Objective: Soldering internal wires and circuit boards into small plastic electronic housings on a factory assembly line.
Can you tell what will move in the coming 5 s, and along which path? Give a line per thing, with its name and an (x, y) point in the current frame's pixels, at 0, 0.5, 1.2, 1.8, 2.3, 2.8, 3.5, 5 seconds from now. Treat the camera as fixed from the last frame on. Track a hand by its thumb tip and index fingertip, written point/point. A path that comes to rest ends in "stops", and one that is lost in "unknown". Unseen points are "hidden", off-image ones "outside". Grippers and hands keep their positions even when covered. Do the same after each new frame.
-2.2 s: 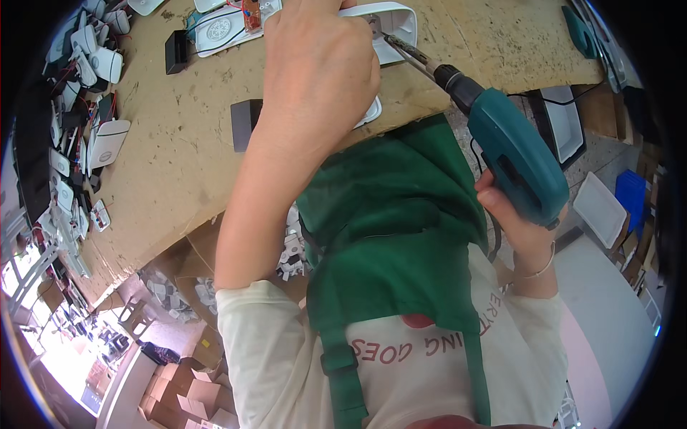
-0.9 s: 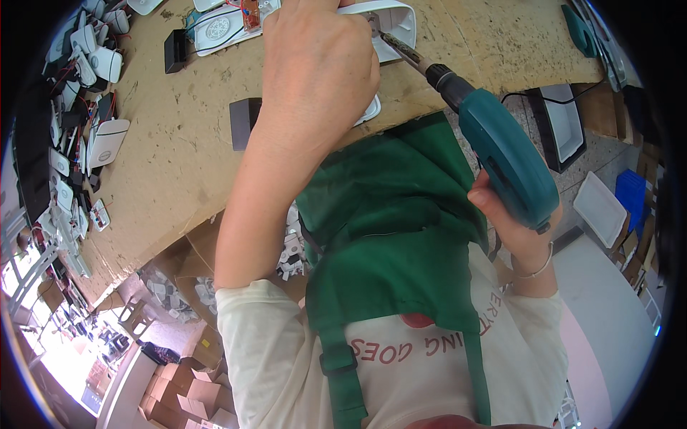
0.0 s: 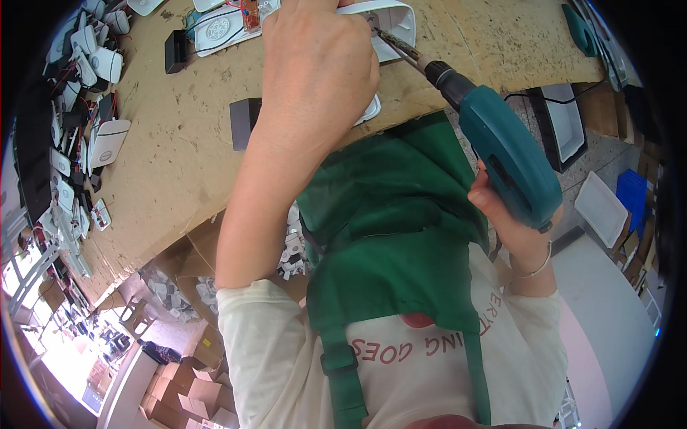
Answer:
teal soldering gun: (502, 146) (507, 148) (532, 153) (511, 130) (507, 128) (504, 127) (510, 133) (561, 38)
white plastic housing shell: (383, 27) (378, 25) (371, 23) (374, 21) (377, 22) (376, 22) (375, 23) (276, 167)
white lid with circuit board: (368, 110) (368, 110) (368, 110) (368, 110) (368, 110) (368, 110) (368, 110) (285, 206)
right hand: (463, 195)/(498, 127) (468, 197)/(501, 129) (499, 202)/(514, 145) (477, 182)/(491, 133) (471, 183)/(490, 134) (474, 178)/(493, 128) (477, 187)/(492, 136) (574, 69)/(537, 31)

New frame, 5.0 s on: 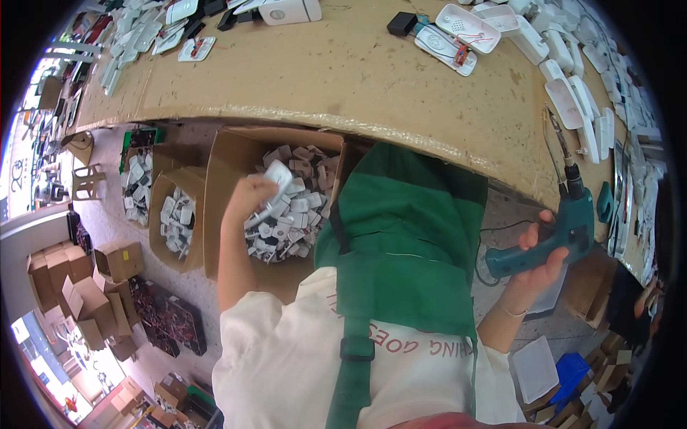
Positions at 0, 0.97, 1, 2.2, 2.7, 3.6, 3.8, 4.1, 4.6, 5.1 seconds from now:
teal soldering gun: (572, 225) (493, 236) (494, 230) (437, 148) (469, 261) (436, 247) (435, 245) (437, 239) (440, 233) (441, 233)
white plastic housing shell: (468, 28) (386, 60) (389, 69) (379, 96) (381, 92) (387, 98) (387, 99) (387, 101) (387, 103) (387, 106)
white lid with circuit board and green stripe: (445, 49) (359, 102) (360, 110) (326, 153) stops
left hand: (274, 195)/(273, 191) (367, 94)/(359, 37) (367, 103)/(359, 46) (351, 133)/(354, 125) (357, 145)/(360, 137) (350, 102)/(351, 97) (350, 103)/(351, 98) (349, 103)/(350, 98) (348, 106)/(346, 104) (348, 104)/(346, 102)
right hand: (564, 258)/(555, 209) (480, 270)/(476, 208) (481, 266)/(477, 204) (444, 146)/(425, 106) (427, 303)/(462, 230) (382, 269)/(427, 233) (379, 267)/(423, 230) (382, 264)/(420, 231) (384, 260)/(414, 240) (385, 262)/(418, 245)

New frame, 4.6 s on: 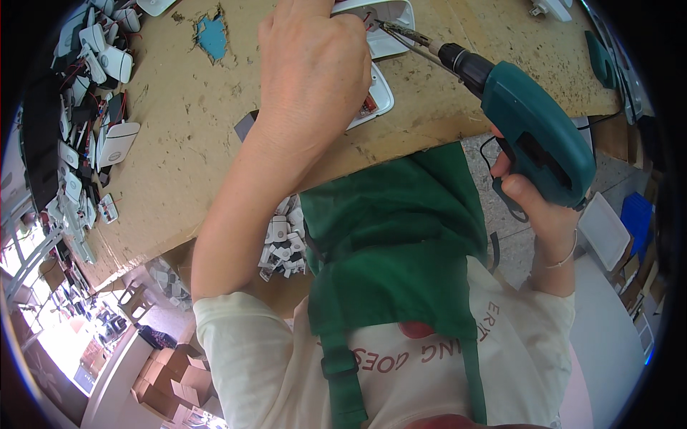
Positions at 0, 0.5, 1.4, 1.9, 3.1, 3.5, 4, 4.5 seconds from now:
right hand: (498, 182)/(510, 146) (502, 182)/(517, 148) (496, 183)/(519, 104) (505, 183)/(533, 116) (495, 192)/(511, 158) (492, 190)/(509, 137) (486, 186)/(507, 133) (492, 191)/(511, 158)

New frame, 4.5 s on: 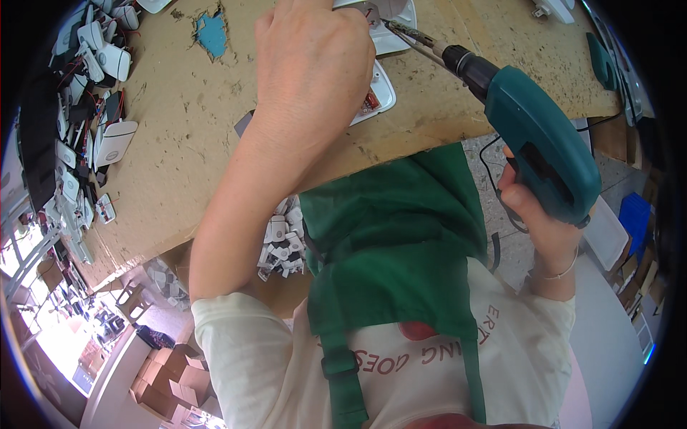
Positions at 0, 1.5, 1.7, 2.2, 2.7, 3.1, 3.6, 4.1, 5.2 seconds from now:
teal soldering gun: (539, 135) (508, 131) (524, 137) (540, 145) (544, 146) (549, 156) (565, 155) (565, 148) (564, 156)
white plastic housing shell: (381, 21) (382, 20) (379, 19) (378, 17) (376, 18) (372, 18) (365, 12) (357, 20) (363, 2)
white lid with circuit board and green stripe: (375, 97) (375, 97) (375, 97) (375, 97) (375, 97) (375, 97) (375, 97) (375, 97) (321, 41)
left hand: (361, 30)/(355, 32) (361, 27)/(356, 30) (358, 28)/(354, 29) (361, 24)/(353, 25) (354, 22)/(350, 21) (350, 15)/(345, 18) (345, 16)/(338, 20) (344, 29)/(338, 26) (320, 27)/outside
right hand: (496, 191)/(515, 158) (478, 186)/(506, 115) (484, 192)/(514, 120) (499, 200)/(516, 143) (504, 220)/(522, 134) (510, 213)/(521, 138) (548, 209)/(539, 138) (570, 191)/(542, 142) (553, 206)/(543, 147)

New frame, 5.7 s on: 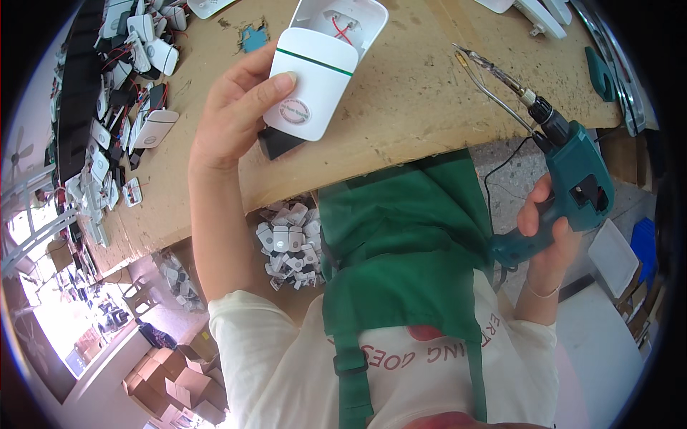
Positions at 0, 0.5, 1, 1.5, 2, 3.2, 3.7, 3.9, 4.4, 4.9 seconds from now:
teal soldering gun: (573, 180) (579, 163) (549, 126) (530, 105) (526, 108) (544, 137) (543, 167) (540, 163) (543, 124) (562, 106)
white plastic housing shell: (341, 24) (332, 52) hidden hidden hidden hidden hidden hidden hidden hidden
white lid with circuit board and green stripe: (309, 84) (298, 123) hidden hidden hidden hidden hidden hidden hidden hidden
white plastic housing shell: (210, 5) (210, 5) (210, 5) outside (331, 74) stops
white lid with circuit board and red wires: hidden hidden hidden hidden hidden (235, 102) (235, 102) (235, 102) (235, 102) (213, 105)
white lid with circuit board and black capacitor: hidden hidden hidden hidden hidden hidden outside outside outside (237, 57)
left hand: (288, 81)/(301, 41) (271, 123)/(292, 81) (275, 241)/(274, 211) outside (349, 58)/(334, 22) outside outside outside outside (202, 102)/(201, 85)
right hand: (563, 226)/(545, 171) (570, 213)/(554, 148) (546, 164)/(525, 114) (537, 143)/(507, 102) (533, 148)/(505, 107) (535, 174)/(508, 125) (534, 210)/(515, 167) (530, 210)/(507, 164) (535, 158)/(521, 118) (562, 150)/(525, 85)

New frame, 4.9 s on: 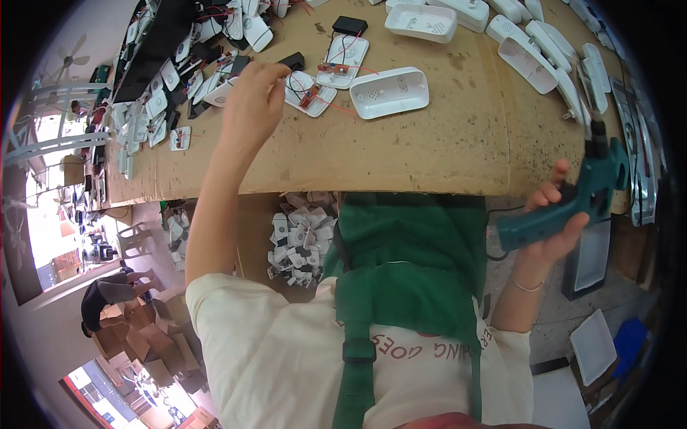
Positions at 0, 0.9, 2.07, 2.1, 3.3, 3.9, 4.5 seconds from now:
teal soldering gun: (590, 188) (535, 147) (545, 162) (545, 162) (533, 143) (546, 163) (558, 228)
white plastic housing shell: (389, 92) (461, 115) (471, 112) (471, 113) (452, 107) stops
white lid with circuit board and red wires: (308, 93) (343, 127) (353, 126) (353, 126) (423, 188) (433, 175) (433, 175)
left hand: (281, 86)/(285, 70) (345, 141)/(348, 113) (367, 126)/(375, 112) (369, 126)/(375, 115) (443, 147)/(453, 133) (446, 132)/(452, 123) (446, 117)/(445, 108)
right hand: (580, 226)/(564, 162) (529, 165)/(517, 121) (539, 179)/(530, 131) (539, 179)/(530, 132) (538, 151)/(510, 113) (550, 180)/(524, 123) (524, 261)/(540, 211)

